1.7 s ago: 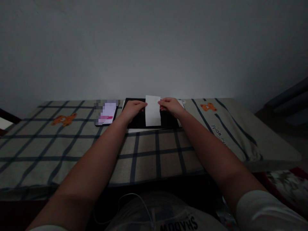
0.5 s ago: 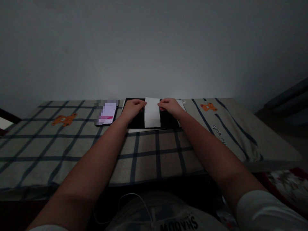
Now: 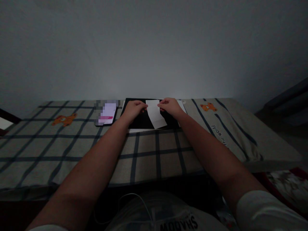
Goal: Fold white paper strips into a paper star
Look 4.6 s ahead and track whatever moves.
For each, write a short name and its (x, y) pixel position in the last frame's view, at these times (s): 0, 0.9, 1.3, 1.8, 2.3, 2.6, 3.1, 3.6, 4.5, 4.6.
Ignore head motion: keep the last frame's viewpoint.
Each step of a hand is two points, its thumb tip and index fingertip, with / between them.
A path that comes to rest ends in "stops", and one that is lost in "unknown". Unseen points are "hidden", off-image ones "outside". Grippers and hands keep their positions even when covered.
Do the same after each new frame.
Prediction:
white paper strip: (155, 114) (159, 111) (158, 107) (156, 102) (156, 102) (157, 101) (155, 101) stops
left hand: (148, 105)/(147, 108) (151, 109)/(150, 112) (152, 108)/(152, 112) (151, 104)/(152, 109) (151, 103)/(152, 107) (154, 106)/(155, 109) (153, 106)/(153, 108) (151, 104)/(153, 106) (144, 101)/(146, 104) (144, 100)/(145, 104)
right hand: (158, 105)/(159, 106) (159, 100)/(160, 101) (159, 101)/(157, 99) (158, 100)/(157, 98) (157, 99)/(158, 96) (158, 100)/(160, 99) (159, 101)/(156, 101) (155, 104)/(154, 104) (161, 100)/(162, 93) (160, 102)/(161, 93)

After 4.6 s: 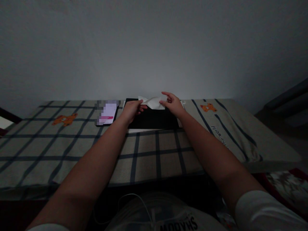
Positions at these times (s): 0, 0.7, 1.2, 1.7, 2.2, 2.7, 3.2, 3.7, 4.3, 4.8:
white paper strip: (154, 102) (152, 101) (153, 99) (150, 94) (154, 95) (154, 102) (151, 109) (152, 114) stops
left hand: (144, 101)/(145, 104) (142, 100)/(144, 105) (141, 96)/(144, 103) (139, 95)/(143, 102) (145, 100)/(149, 106) (146, 99)/(146, 102) (154, 107)/(153, 108) (152, 103)/(152, 106) (151, 105)/(150, 107) (150, 103)/(149, 106)
right hand: (160, 102)/(161, 93) (163, 101)/(161, 99) (165, 99)/(163, 96) (170, 89)/(163, 97) (165, 95)/(164, 94) (162, 99)/(161, 96) (156, 101)/(156, 100) (154, 104)/(152, 104) (153, 106)/(153, 107) (153, 106)/(152, 108)

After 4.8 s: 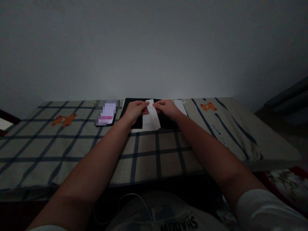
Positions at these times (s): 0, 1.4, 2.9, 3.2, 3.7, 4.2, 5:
white paper strip: (152, 116) (153, 117) (152, 111) (151, 111) (150, 114) (149, 114) (151, 109)

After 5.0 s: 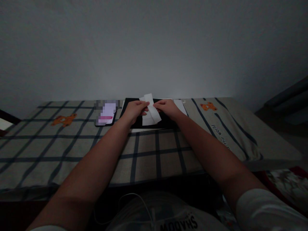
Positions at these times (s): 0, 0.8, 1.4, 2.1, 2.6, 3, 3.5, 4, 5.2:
white paper strip: (151, 109) (150, 106) (150, 104) (149, 102) (149, 100) (149, 99) (149, 98) stops

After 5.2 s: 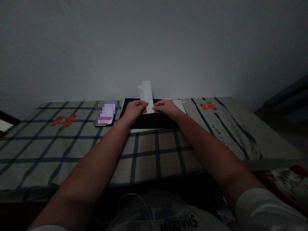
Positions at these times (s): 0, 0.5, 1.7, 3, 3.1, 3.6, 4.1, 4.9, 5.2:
white paper strip: (147, 97) (149, 104) (150, 109) (152, 116) (152, 116) (152, 116) (150, 113) (149, 106) (150, 105)

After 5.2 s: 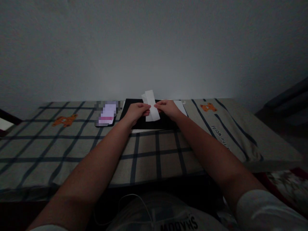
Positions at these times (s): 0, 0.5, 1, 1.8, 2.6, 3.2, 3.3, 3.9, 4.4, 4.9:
white paper strip: (151, 106) (150, 103) (149, 101) (148, 97) (150, 95) (146, 94) (146, 95) (155, 109) (155, 112) (156, 114)
left hand: (151, 107)/(150, 108) (151, 106)/(150, 108) (151, 107)/(150, 109) (151, 107)/(150, 109) (152, 110)/(150, 108) (149, 101)/(148, 105) (147, 102)/(148, 104) (151, 103)/(152, 105) stops
right hand: (155, 106)/(155, 107) (155, 107)/(155, 107) (155, 107)/(154, 108) (154, 107)/(155, 108) (155, 108)/(155, 106) (151, 112)/(147, 107) (151, 110)/(148, 106) (156, 103)/(155, 104) (156, 105)/(155, 106) (157, 107)/(159, 107)

